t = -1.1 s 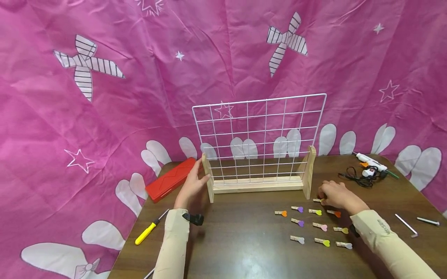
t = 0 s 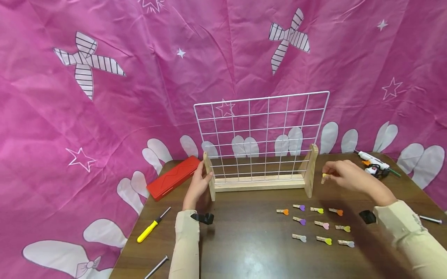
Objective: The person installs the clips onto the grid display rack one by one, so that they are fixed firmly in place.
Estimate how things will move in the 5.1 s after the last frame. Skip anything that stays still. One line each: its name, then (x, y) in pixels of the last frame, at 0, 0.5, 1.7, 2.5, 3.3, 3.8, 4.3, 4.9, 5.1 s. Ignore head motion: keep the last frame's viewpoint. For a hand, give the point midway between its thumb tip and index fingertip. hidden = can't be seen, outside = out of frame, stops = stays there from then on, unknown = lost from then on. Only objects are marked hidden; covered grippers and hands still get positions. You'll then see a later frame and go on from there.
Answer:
pale yellow heart wooden clip: (324, 178) (314, 158) (232, 98) (197, 96) (197, 102) stops
right hand: (324, 178) (314, 156) (234, 92) (201, 89) (198, 94) (210, 96) (248, 119) (291, 164) (294, 177)

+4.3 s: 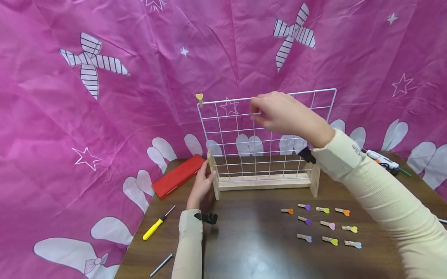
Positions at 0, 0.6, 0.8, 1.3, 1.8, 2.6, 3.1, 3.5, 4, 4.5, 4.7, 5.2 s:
purple heart wooden clip: (305, 206) (305, 206) (305, 206) (305, 206) (304, 207) (302, 207) (294, 188) (276, 150) (236, 106) (215, 95) (214, 97) (214, 100)
right hand: (252, 118) (296, 163) (299, 177) (306, 203) (307, 207) (303, 209) (294, 187) (278, 148) (238, 100) (216, 89) (217, 88) (212, 93)

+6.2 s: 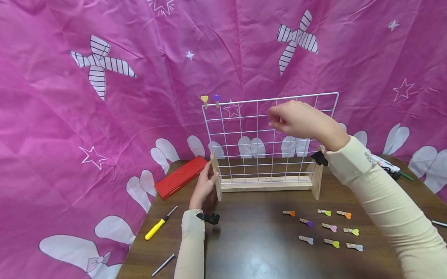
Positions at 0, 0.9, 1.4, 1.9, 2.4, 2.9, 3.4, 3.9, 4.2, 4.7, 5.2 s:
lime yellow heart wooden clip: (325, 212) (325, 212) (325, 212) (324, 212) (324, 212) (312, 193) (290, 159) (270, 126) (252, 107) (235, 97) (229, 98)
right hand: (271, 126) (323, 196) (328, 214) (328, 217) (326, 214) (313, 195) (293, 157) (271, 123) (255, 102) (241, 91) (234, 91)

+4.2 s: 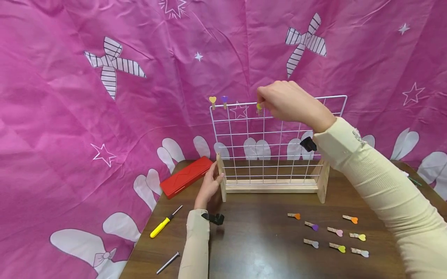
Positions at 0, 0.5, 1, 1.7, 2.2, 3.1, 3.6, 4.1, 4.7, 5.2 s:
lime yellow heart wooden clip: (259, 109) (242, 98) (236, 100) stops
orange heart wooden clip: (351, 219) (351, 219) (351, 219) (351, 219) (351, 219) (351, 219) (349, 217) (349, 218) (340, 205) (318, 175)
right hand: (263, 104) (249, 93) (242, 93) (255, 101) (288, 125) (339, 194) (352, 220) (352, 222) (342, 206) (322, 177)

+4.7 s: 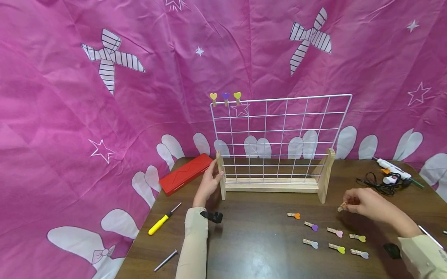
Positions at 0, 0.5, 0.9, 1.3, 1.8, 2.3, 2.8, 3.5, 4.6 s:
orange heart wooden clip: (342, 207) (321, 176) (300, 144) (271, 110) (251, 94) stops
right hand: (343, 208) (324, 178) (300, 145) (274, 105) (254, 88) (252, 92) (260, 96) (280, 148) (296, 216)

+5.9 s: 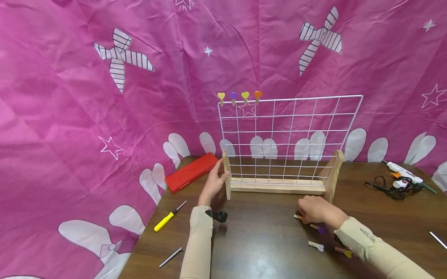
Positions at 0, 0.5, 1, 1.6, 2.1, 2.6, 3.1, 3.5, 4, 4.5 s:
orange heart wooden clip: (300, 217) (300, 212) (296, 190) (283, 133) (272, 94) (270, 95) stops
right hand: (303, 220) (299, 210) (298, 189) (284, 136) (273, 95) (270, 95) (273, 93) (294, 113) (310, 154) (316, 197)

